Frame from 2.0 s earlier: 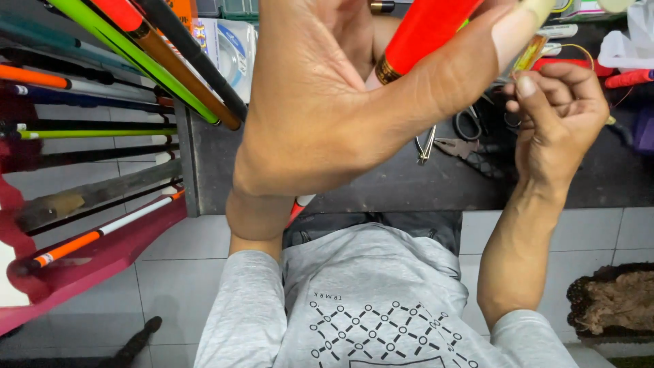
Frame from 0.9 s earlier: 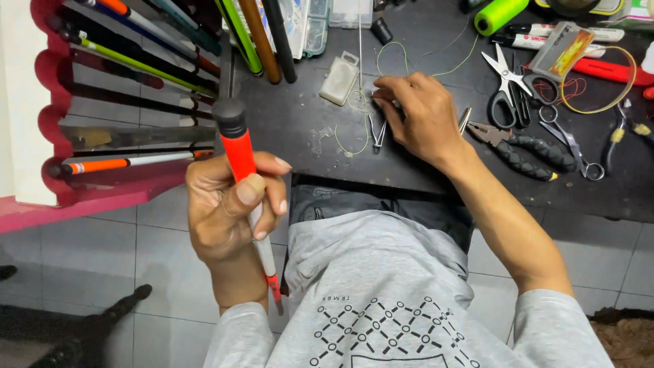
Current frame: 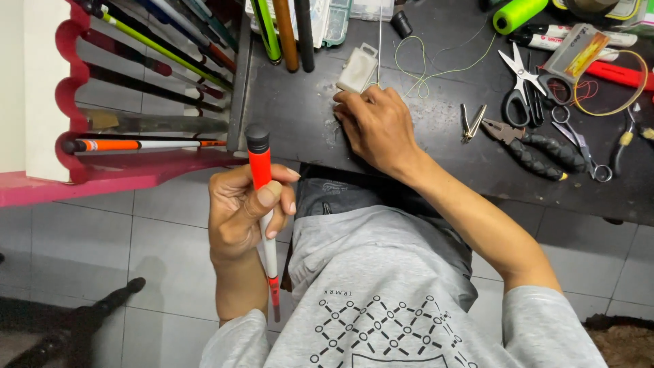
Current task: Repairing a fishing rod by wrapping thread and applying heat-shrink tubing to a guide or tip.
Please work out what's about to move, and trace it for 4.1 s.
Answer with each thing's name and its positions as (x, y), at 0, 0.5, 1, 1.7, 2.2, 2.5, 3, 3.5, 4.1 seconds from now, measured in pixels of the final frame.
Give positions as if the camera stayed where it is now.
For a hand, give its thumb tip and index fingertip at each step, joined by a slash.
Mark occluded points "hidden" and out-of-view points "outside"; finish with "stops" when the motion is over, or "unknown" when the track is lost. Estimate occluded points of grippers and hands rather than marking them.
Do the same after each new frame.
red, white and gold telescopic fishing rod: (269, 245) (270, 246) (271, 252) (268, 248) (284, 234) (288, 230) (272, 235) (281, 233) (304, 225)
black rod end cap: (257, 137) (262, 136) (260, 140) (254, 137) (275, 121) (281, 119) (261, 126) (275, 125) (305, 116)
left hand: (273, 187)/(292, 173) (277, 186)/(295, 175) (276, 190)/(294, 180) (269, 185)/(289, 176) (289, 169)/(308, 163) (293, 168)/(311, 162) (275, 172)/(292, 164) (288, 170)/(304, 162) (314, 162)/(331, 157)
right hand: (341, 113)/(336, 100) (338, 141)/(317, 118) (336, 107)/(344, 99) (356, 96)/(365, 95) (515, 65)/(529, 67) (392, 97)/(407, 75) (345, 106)/(345, 94) (356, 95)/(355, 90) (501, 50)/(511, 39)

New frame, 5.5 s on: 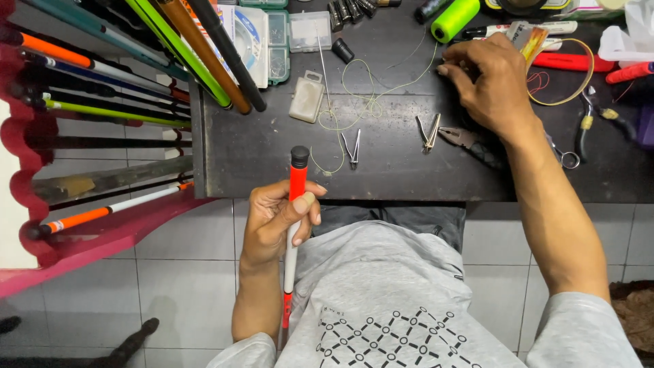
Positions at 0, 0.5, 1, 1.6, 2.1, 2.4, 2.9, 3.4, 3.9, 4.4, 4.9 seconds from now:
red, white and gold telescopic fishing rod: (290, 264) (296, 264) (303, 261) (310, 256) (323, 254) (323, 254) (330, 255) (368, 251) (393, 220) (387, 216) (356, 223)
black rod end cap: (299, 155) (315, 154) (321, 153) (349, 140) (381, 138) (384, 141) (404, 144) (456, 177) (451, 183) (444, 173) (478, 83)
left hand: (307, 199)/(324, 193) (320, 196)/(335, 194) (326, 193)/(340, 191) (348, 184)/(361, 179) (372, 180)/(383, 177) (374, 182)/(386, 177) (396, 188)/(400, 187) (429, 208)/(433, 205) (429, 213)/(432, 201) (418, 204)/(425, 195) (373, 220)/(384, 215)
right hand: (441, 66)/(446, 56) (493, 52)/(493, 53) (612, 99)/(615, 100) (505, 233)/(501, 232) (483, 239)/(479, 236) (481, 238)/(482, 239) (466, 234)/(485, 251) (469, 166)/(442, 164) (451, 178)/(440, 173) (447, 158)/(438, 159) (474, 84)/(482, 70)

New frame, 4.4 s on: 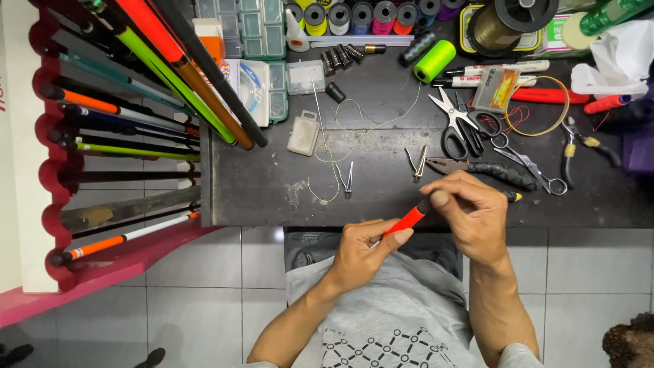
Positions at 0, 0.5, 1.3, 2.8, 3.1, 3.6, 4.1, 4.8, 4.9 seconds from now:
red, white and gold telescopic fishing rod: (378, 243) (352, 250) (352, 249) (339, 307) (342, 307) (342, 312) (346, 307) (346, 302) (346, 301)
black rod end cap: (428, 202) (455, 121) (428, 39) hidden hidden hidden hidden hidden hidden
left hand: (406, 232)/(413, 223) (367, 247)/(378, 242) (367, 244)/(377, 238) (360, 268)/(372, 290) (363, 267)/(375, 286) (362, 267)/(377, 291) (367, 263)/(384, 285) (362, 257)/(382, 276) (362, 257)/(382, 276)
right hand: (429, 189)/(422, 190) (452, 122)/(458, 109) (423, 46)/(435, 33) (370, 250)/(364, 251) (372, 243)/(367, 247) (373, 243)/(367, 245) (405, 205)/(399, 187) (399, 197)/(393, 170) (401, 194)/(395, 168)

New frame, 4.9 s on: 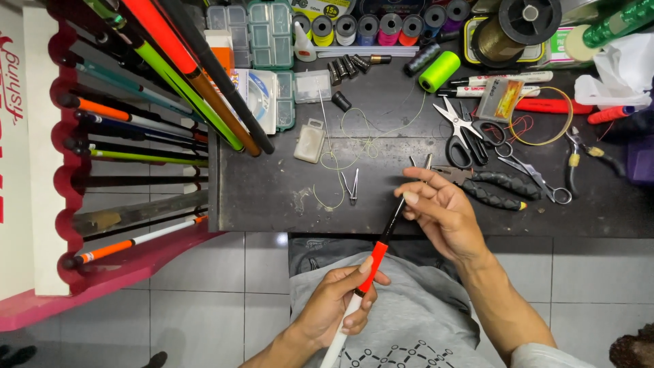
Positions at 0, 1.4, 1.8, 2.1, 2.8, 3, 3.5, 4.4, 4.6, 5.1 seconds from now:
red, white and gold telescopic fishing rod: (353, 308) (353, 307) (350, 307) (351, 307) (327, 288) (318, 271) (283, 269) (277, 281) (271, 301) (406, 191)
left hand: (369, 264)/(388, 283) (369, 264)/(390, 277) (365, 265)/(386, 277) (368, 265)/(388, 280) (344, 282)/(354, 281) (325, 277)/(336, 269) (295, 274)/(298, 263) (280, 280)/(271, 262) (274, 265)/(278, 263) (384, 203)/(414, 202)
right hand: (407, 201)/(401, 175) (402, 211)/(383, 208) (402, 192)/(399, 202) (403, 207)/(386, 208) (457, 152)/(441, 142) (449, 152)/(441, 153) (407, 170)/(400, 157) (398, 173)/(406, 164) (406, 165)/(421, 155) (416, 206)/(429, 210)

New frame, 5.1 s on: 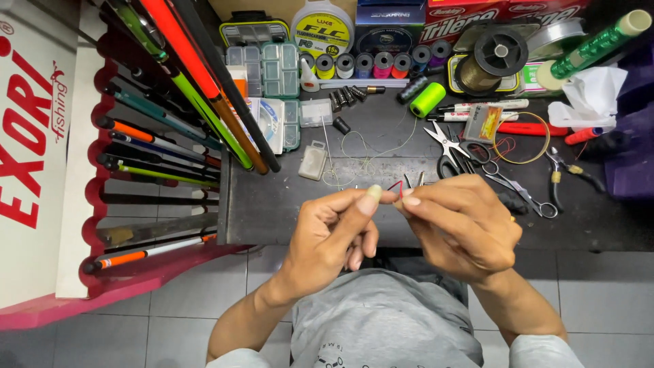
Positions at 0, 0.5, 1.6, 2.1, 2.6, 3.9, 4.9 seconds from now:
red, white and gold telescopic fishing rod: (392, 188) hidden (390, 171) (388, 173) (376, 191) (281, 275) (271, 309)
left hand: (374, 197)/(401, 200) (395, 187)/(398, 194) (377, 181)/(387, 171) (376, 179)/(389, 168) (391, 184)/(393, 167) (260, 242)/(278, 243) (264, 326)/(265, 318)
right hand: (402, 201)/(411, 201) (397, 202)/(403, 198) (400, 175)/(428, 158) (399, 179)/(425, 173) (401, 176)/(429, 176) (394, 205)/(397, 190) (371, 230)/(373, 220)

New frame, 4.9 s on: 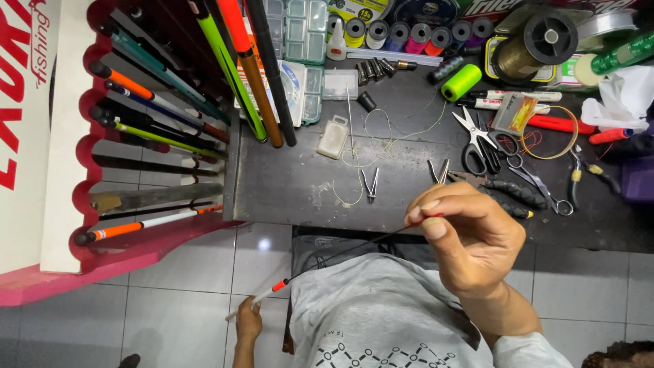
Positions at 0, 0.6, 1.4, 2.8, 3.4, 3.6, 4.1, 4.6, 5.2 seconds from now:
red, white and gold telescopic fishing rod: (274, 289) (291, 280) (352, 269) (441, 272) (476, 241) (466, 230) (461, 220) stops
brassy metal nail clipper: (438, 173) (438, 173) (438, 173) (438, 173) (438, 173) (438, 173) (439, 174) (453, 155) (450, 152)
large pliers with black grips: (499, 194) (499, 194) (499, 194) (499, 194) (499, 194) (499, 194) (499, 194) (539, 199) (535, 196)
small grey box with orange-yellow label: (514, 112) (514, 112) (514, 112) (514, 112) (514, 112) (514, 112) (514, 112) (529, 100) (531, 100)
left hand: (256, 303)/(255, 295) (274, 298)/(273, 302) (328, 293)/(323, 289) (382, 284)/(379, 275) (426, 243)/(422, 236) (422, 230)/(417, 225) (421, 224)/(419, 213) stops
right hand: (431, 222)/(431, 211) (376, 214)/(373, 211) (430, 235)/(419, 195) (609, 243)/(590, 267) (556, 227)/(556, 234) (531, 221)/(531, 226) (445, 187)/(453, 173) (460, 166)/(459, 150) (441, 183)/(458, 175)

